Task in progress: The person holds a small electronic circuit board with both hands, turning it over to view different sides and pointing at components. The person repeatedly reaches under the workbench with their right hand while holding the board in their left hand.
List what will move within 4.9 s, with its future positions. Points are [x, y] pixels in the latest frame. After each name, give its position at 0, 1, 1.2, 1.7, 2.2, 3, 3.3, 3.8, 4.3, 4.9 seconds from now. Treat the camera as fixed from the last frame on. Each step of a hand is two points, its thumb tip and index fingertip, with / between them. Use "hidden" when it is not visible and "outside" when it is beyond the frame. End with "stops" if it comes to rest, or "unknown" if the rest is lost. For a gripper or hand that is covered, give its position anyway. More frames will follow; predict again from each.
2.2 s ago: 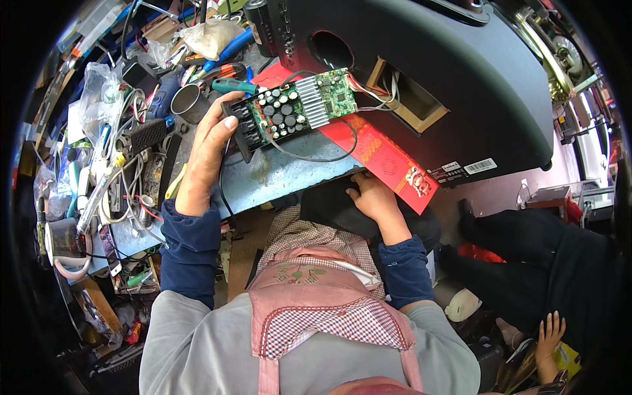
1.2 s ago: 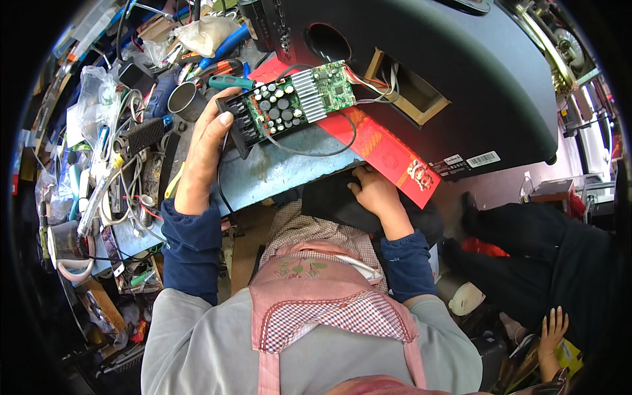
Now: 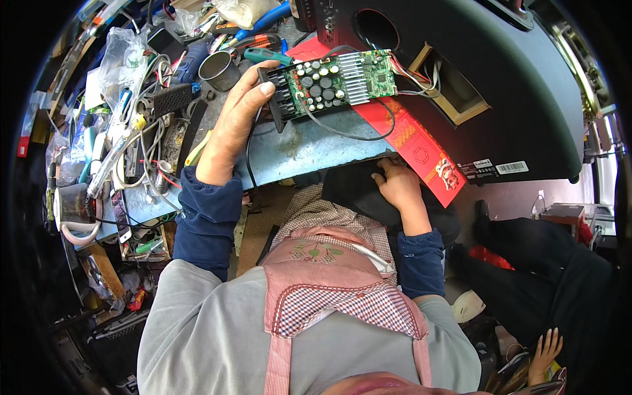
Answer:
green circuit board module with black bracket: [328, 85] [329, 85] [329, 85] [329, 85] [330, 85] [328, 84] [328, 84] [328, 83] [315, 79] [313, 71]
left hand: [267, 83]/[281, 66] [267, 84]/[281, 66] [267, 83]/[281, 66] [267, 84]/[281, 67] [268, 86]/[281, 66] [269, 89]/[280, 65] [269, 90]/[278, 64] [266, 90]/[277, 64] [249, 83]/[258, 69] [241, 82]/[263, 63]
right hand: [374, 176]/[381, 165] [375, 175]/[381, 165] [375, 175]/[381, 165] [374, 176]/[381, 166] [356, 192]/[354, 187] [294, 160]/[304, 132] [291, 153]/[305, 119] [293, 149]/[307, 92] [285, 160]/[332, 99] [259, 176]/[311, 100]

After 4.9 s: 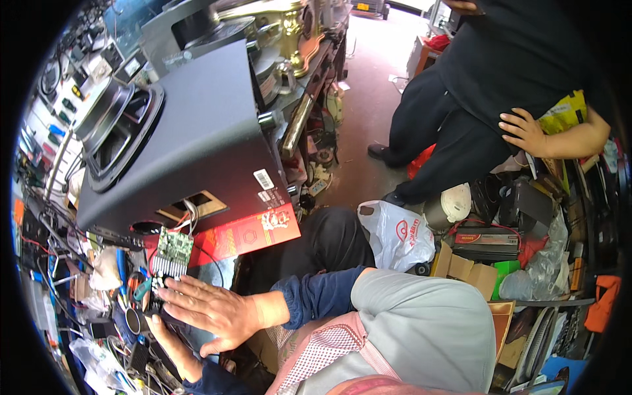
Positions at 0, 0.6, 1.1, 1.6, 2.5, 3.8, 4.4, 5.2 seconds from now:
left hand: [151, 316]/[148, 291] [162, 312]/[151, 289] stops
right hand: [208, 351]/[166, 305] [209, 311]/[195, 297] [212, 310]/[188, 299] [212, 310]/[189, 299] [211, 311]/[191, 300] [211, 311]/[194, 300] [211, 310]/[189, 298] [212, 309]/[185, 295]

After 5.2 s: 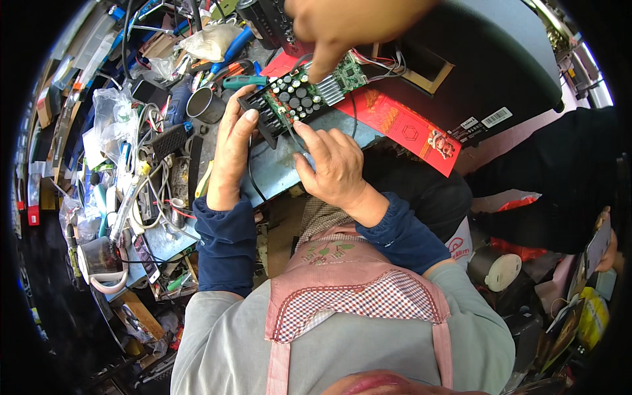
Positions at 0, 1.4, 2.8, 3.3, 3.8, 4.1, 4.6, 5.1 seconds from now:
green circuit board module with black bracket: [306, 96] [303, 91] [293, 91] [291, 89] [302, 91] stops
left hand: [252, 110]/[256, 85] [251, 110]/[254, 86] [236, 113]/[244, 90] [232, 113]/[243, 89] [248, 114]/[251, 87] stops
right hand: [301, 155]/[296, 120] [304, 156]/[297, 119] [298, 154]/[297, 117] [296, 153]/[294, 116] [305, 152]/[301, 114] [307, 151]/[302, 113] [307, 152]/[302, 114] [302, 153]/[304, 98]

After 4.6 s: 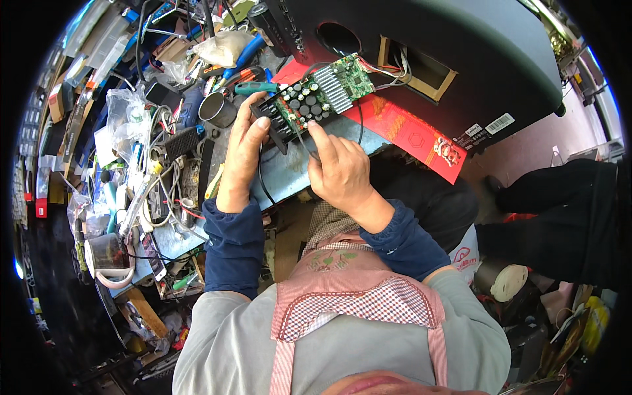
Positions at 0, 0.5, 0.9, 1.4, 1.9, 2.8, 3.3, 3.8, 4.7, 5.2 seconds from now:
right hand: [316, 157]/[311, 120] [311, 158]/[314, 105] [307, 148]/[319, 81] [318, 162]/[330, 106] [319, 159]/[329, 106] [316, 165]/[313, 124] [309, 153]/[305, 93] [314, 169]/[311, 118] [314, 159]/[324, 102] [309, 156]/[311, 97]

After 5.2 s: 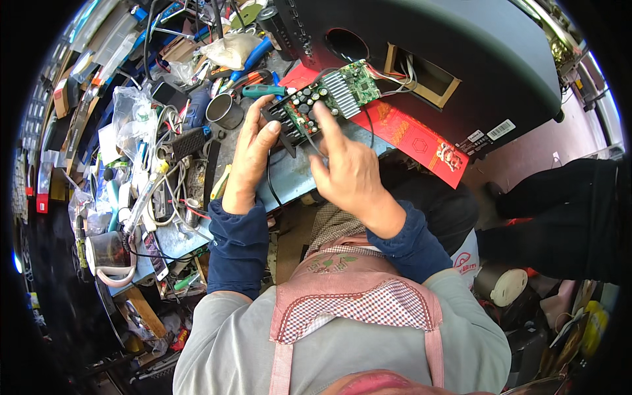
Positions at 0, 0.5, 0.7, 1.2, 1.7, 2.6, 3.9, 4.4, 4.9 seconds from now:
left hand: [277, 122]/[273, 95] [276, 122]/[272, 96] [276, 124]/[272, 95] [271, 124]/[270, 95] [264, 123]/[267, 97] [265, 125]/[269, 99] [279, 123]/[275, 97] stops
right hand: [315, 159]/[319, 101] [305, 160]/[297, 108] [310, 160]/[317, 103] [347, 195]/[345, 181] [364, 145]/[362, 115] [360, 118]/[349, 85] [333, 191]/[319, 182] stops

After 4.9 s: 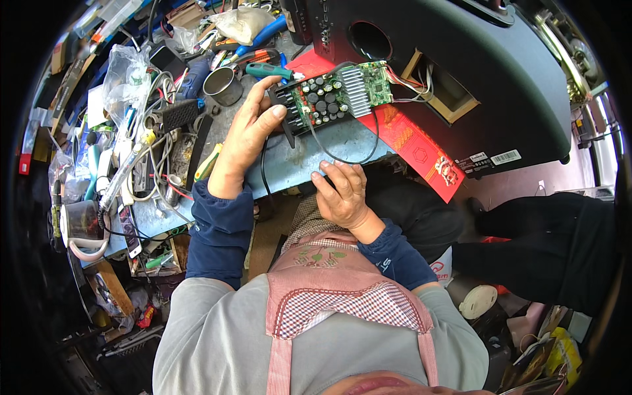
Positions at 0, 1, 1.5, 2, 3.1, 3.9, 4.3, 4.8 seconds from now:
green circuit board module with black bracket: [330, 98] [316, 114] [330, 122] [332, 115] [316, 94] [360, 103] [366, 105] [356, 98]
left hand: [283, 107]/[280, 78] [295, 160]/[270, 96] [316, 171]/[299, 161] [322, 187]/[306, 176] [313, 155]/[271, 88] [344, 151]/[303, 108] [345, 150]/[307, 107] [342, 153]/[297, 107]
right hand: [323, 186]/[311, 174] [315, 187]/[308, 170] [314, 176]/[323, 132] [313, 192]/[311, 127] [315, 154]/[326, 112] [348, 142]/[334, 106] [347, 138]/[339, 105] [345, 134]/[331, 105]

